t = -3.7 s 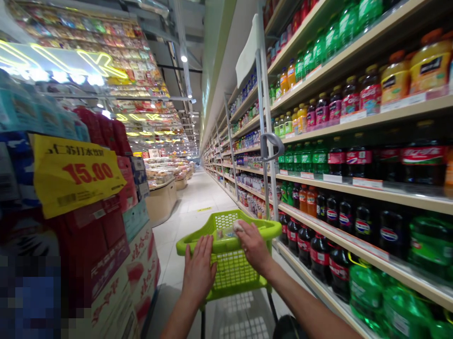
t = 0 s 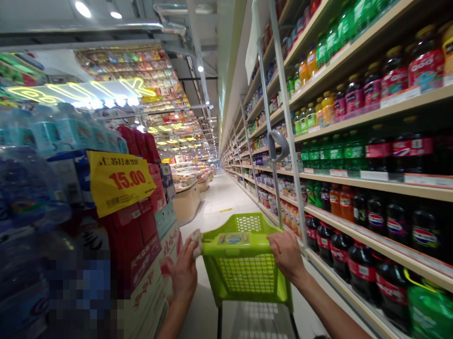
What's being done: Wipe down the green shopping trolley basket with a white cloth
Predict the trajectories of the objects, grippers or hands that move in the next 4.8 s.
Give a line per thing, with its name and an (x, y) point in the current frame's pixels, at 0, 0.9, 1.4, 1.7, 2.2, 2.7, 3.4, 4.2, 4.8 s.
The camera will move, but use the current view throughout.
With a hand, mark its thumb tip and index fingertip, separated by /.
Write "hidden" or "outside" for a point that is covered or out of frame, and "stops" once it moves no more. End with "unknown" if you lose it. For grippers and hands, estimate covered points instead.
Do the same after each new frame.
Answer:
white cloth: (195, 241) (220, 241) (233, 239) (236, 242) (204, 242) (210, 242) (220, 241) (278, 234) (271, 240)
left hand: (200, 254)/(207, 241) (225, 257)/(233, 246) (231, 257)/(239, 242) (235, 260)/(244, 246) (208, 258)/(215, 243) unknown
right hand: (272, 239)/(267, 241) (276, 245)/(272, 229) (278, 245)/(275, 227) (280, 245)/(277, 227) (280, 245)/(276, 228) (280, 245)/(276, 229) (282, 247)/(278, 229) (284, 250)/(273, 239) (272, 260)/(262, 249)

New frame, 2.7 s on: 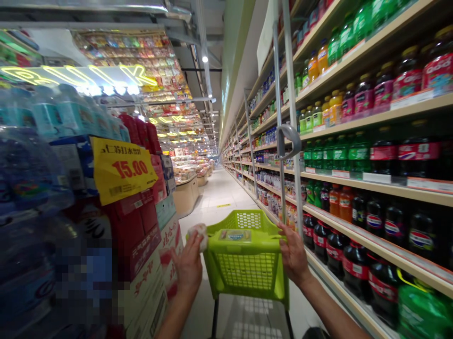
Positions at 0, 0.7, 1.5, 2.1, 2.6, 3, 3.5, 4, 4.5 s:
green shopping trolley: (245, 254) (245, 254) (246, 252) (249, 253) (247, 253) (252, 252) stops
white cloth: (213, 234) (223, 234) (281, 229) (275, 234) (262, 235) (274, 229) (261, 230) (256, 234) (257, 230)
right hand: (283, 240)/(279, 224) (284, 241)/(282, 224) (286, 245)/(276, 233) (275, 253)/(266, 243) (270, 253)/(259, 241) (277, 245)/(268, 231) (272, 247)/(260, 234) (271, 251)/(259, 238) (270, 246)/(257, 233)

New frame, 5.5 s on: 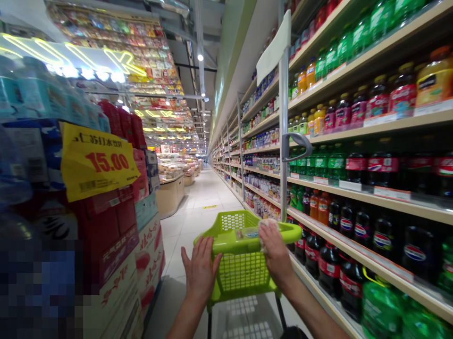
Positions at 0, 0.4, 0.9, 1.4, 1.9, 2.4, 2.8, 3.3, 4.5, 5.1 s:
green shopping trolley: (243, 255) (243, 256) (241, 257) (232, 257) (233, 262) (223, 265) (219, 264) (217, 265) (223, 264) (222, 268)
white cloth: (266, 229) (262, 229) (259, 228) (253, 245) (283, 226) (288, 229) (274, 227) (267, 228) (267, 227) (262, 243)
left hand: (216, 252)/(214, 239) (215, 252)/(213, 240) (228, 255)/(227, 242) (248, 273)/(247, 244) (246, 277)/(245, 247) (244, 279)/(241, 248) (239, 276)/(236, 248) (237, 277)/(234, 249) (241, 278)/(238, 249) (238, 283)/(237, 251)
right hand: (268, 245)/(257, 230) (264, 247)/(252, 232) (265, 243)/(258, 229) (262, 262)/(251, 247) (278, 242)/(269, 229) (292, 232)/(284, 224) (276, 239)/(269, 234) (267, 245)/(260, 246) (269, 227)/(268, 222) (275, 239)/(265, 236)

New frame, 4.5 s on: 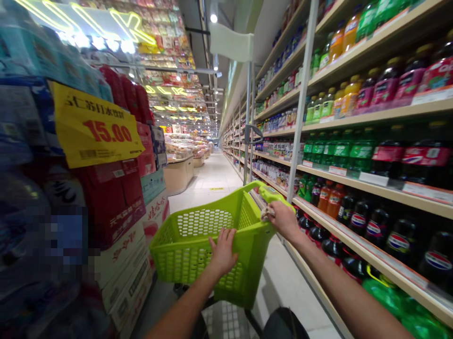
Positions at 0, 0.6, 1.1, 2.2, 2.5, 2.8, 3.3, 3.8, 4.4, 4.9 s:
green shopping trolley: (218, 243) (216, 246) (219, 249) (220, 244) (224, 243) (224, 241) (222, 236) (227, 227) (231, 226) (233, 227)
white cloth: (266, 214) (259, 229) (247, 232) (242, 229) (200, 248) (210, 245) (190, 243) (193, 236) (210, 234) (202, 233)
left hand: (234, 257)/(234, 231) (230, 261)/(233, 233) (228, 262)/(231, 234) (245, 244)/(246, 228) (201, 254)/(210, 241) (199, 251)/(208, 240) (179, 253)/(191, 240) (188, 243)/(200, 234) (201, 242)/(213, 231) (192, 248)/(205, 234)
right hand: (269, 214)/(268, 209) (273, 226)/(263, 222) (259, 233)/(247, 230) (244, 222)/(242, 208) (244, 228)/(246, 221) (233, 237)/(235, 232) (233, 235)/(236, 233) (237, 231)/(238, 233) (240, 229)/(241, 229) (240, 231)/(239, 231)

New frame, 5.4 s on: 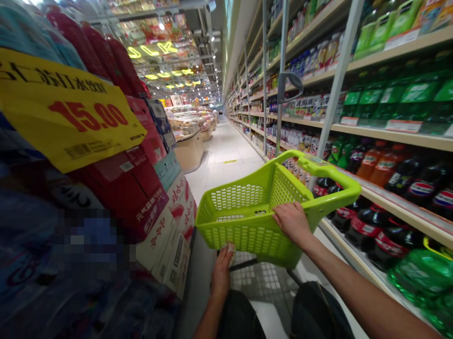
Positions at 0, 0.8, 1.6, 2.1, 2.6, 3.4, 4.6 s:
white cloth: (228, 250) (264, 237) (300, 226) (306, 215) (290, 202) (252, 213) (234, 222)
left hand: (221, 260)/(230, 246) (266, 247)/(275, 240) (310, 239)/(315, 233) (312, 236)/(317, 230) (294, 216)/(299, 208) (251, 220)/(259, 210) (224, 233)/(233, 220)
right hand: (273, 214)/(273, 212) (301, 203)/(296, 200) (326, 191)/(317, 182) (326, 189)/(316, 180) (326, 190)/(319, 179) (293, 199)/(289, 196) (266, 216)/(263, 212)

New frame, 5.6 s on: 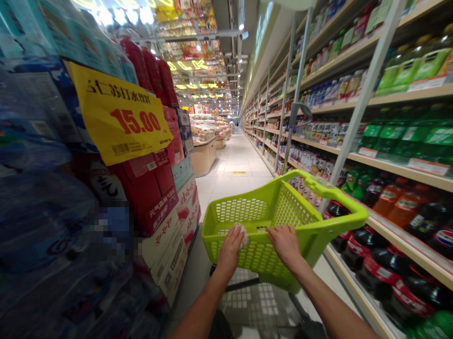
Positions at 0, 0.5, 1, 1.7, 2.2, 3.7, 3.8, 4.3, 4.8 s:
white cloth: (241, 234) (238, 233) (236, 231) (212, 232) (216, 229) (241, 232) (252, 231) (272, 226) (292, 221)
left hand: (230, 244)/(241, 232) (229, 243)/(240, 232) (224, 243)/(234, 230) (205, 244)/(214, 228) (212, 242)/(221, 225) (232, 242)/(242, 228) (246, 241)/(255, 228) (245, 246)/(249, 229) (250, 246)/(253, 230)

